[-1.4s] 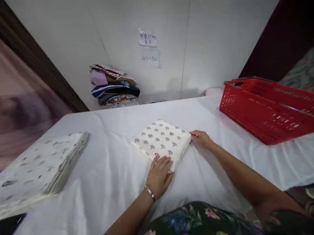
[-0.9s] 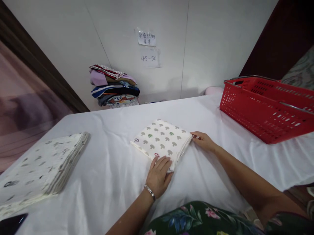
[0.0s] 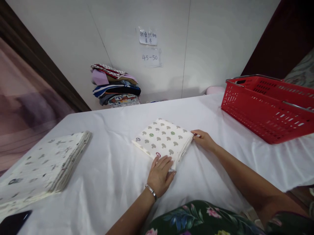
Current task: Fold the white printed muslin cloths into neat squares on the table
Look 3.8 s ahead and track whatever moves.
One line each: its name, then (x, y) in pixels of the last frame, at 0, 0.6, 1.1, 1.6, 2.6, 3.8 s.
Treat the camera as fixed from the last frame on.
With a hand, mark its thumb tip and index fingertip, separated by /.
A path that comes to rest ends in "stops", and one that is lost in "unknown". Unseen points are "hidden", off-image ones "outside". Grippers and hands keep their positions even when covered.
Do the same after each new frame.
left hand: (174, 172)/(175, 164) (177, 156)/(175, 157) (176, 156)/(175, 159) (179, 162)/(178, 163) (157, 166)/(163, 156) (130, 145)/(131, 137)
right hand: (194, 137)/(190, 133) (191, 136)/(186, 138) (193, 136)/(187, 137) (192, 138)/(187, 138) (171, 156)/(165, 149) (175, 167)/(166, 159)

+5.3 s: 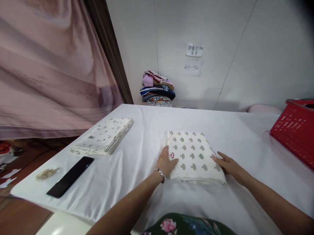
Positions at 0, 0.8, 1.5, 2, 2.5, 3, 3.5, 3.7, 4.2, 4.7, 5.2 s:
white mushroom-print muslin cloth: (193, 155) (192, 154) (181, 136) (179, 134) (178, 136) stops
left hand: (176, 159)/(167, 146) (172, 148)/(170, 147) (175, 135)/(174, 131) (189, 156)/(190, 149) (189, 160)/(191, 152) (186, 159)/(192, 150) (189, 159)/(192, 153) (191, 161)/(193, 152) (176, 154)/(180, 150) (155, 141)/(154, 140) (156, 142)/(156, 138)
right hand: (215, 157)/(218, 152) (206, 140)/(212, 135) (193, 144)/(201, 140) (193, 146)/(199, 140) (200, 141)/(199, 136) (197, 127)/(195, 122) (198, 127)/(194, 126) (198, 127)/(194, 124) (182, 144)/(181, 139) (179, 156)/(177, 147) (178, 156)/(177, 150)

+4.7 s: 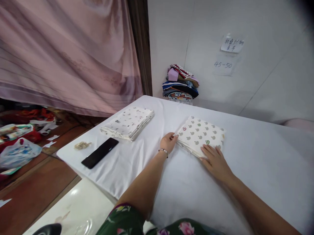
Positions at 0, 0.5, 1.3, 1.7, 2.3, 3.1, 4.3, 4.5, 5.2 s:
left hand: (177, 136)/(175, 135) (177, 137)/(177, 133) (184, 143)/(186, 140) (183, 140)/(185, 141) (185, 143)/(186, 141) (184, 141)/(186, 142) (184, 145)/(187, 145) (183, 143)/(187, 144) (183, 141)/(185, 142)

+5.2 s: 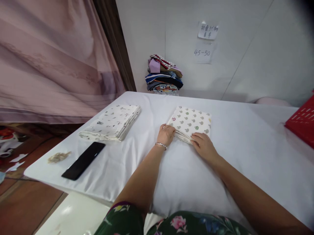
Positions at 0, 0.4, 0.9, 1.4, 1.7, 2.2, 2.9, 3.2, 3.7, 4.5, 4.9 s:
white mushroom-print muslin cloth: (190, 123) (190, 124) (190, 125) (189, 125) (190, 125) (197, 128) (201, 129) stops
left hand: (174, 132)/(176, 132) (173, 133)/(177, 130) (171, 132)/(175, 132) (169, 132)/(174, 132) (169, 132)/(173, 129) (187, 145)/(188, 144) (205, 168)/(207, 152) (205, 166)/(206, 150) (204, 165)/(206, 151) (202, 165)/(207, 151) (198, 155)/(202, 145)
right hand: (193, 141)/(190, 138) (198, 141)/(191, 136) (198, 142)/(195, 140) (200, 147)/(193, 143) (199, 148)/(193, 142) (225, 148)/(216, 141) (183, 121)/(181, 117) (178, 119)/(178, 116) (180, 121)/(179, 117) (198, 136)/(195, 131) (228, 131)/(227, 130)

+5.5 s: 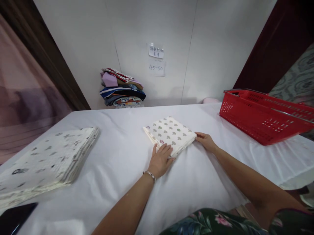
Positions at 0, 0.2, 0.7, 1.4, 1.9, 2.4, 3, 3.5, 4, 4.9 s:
right hand: (195, 138)/(193, 133) (195, 136)/(193, 133) (197, 137)/(194, 136) (198, 138)/(195, 134) (195, 136)/(193, 135) (195, 136)/(194, 136) (192, 138)/(188, 137) (192, 138)/(188, 139) (188, 142)/(184, 142) (184, 146)/(179, 146)

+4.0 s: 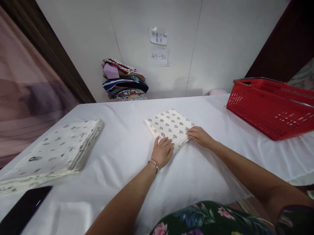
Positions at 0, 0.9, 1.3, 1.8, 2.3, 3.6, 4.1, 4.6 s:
white mushroom-print muslin cloth: (171, 127) (173, 128) (173, 127) (172, 128) (172, 128) (170, 144) stops
left hand: (172, 148)/(175, 146) (172, 148)/(176, 147) (172, 149)/(175, 147) (175, 152)/(175, 149) (165, 149)/(169, 141) (143, 153)/(141, 146) (165, 133)/(159, 125) unknown
right hand: (190, 136)/(186, 136) (185, 140)/(181, 139) (186, 142)/(183, 142) (181, 147)/(177, 146) (179, 152)/(171, 145) (198, 149)/(190, 149) (173, 134)/(172, 125) (175, 128)/(174, 122)

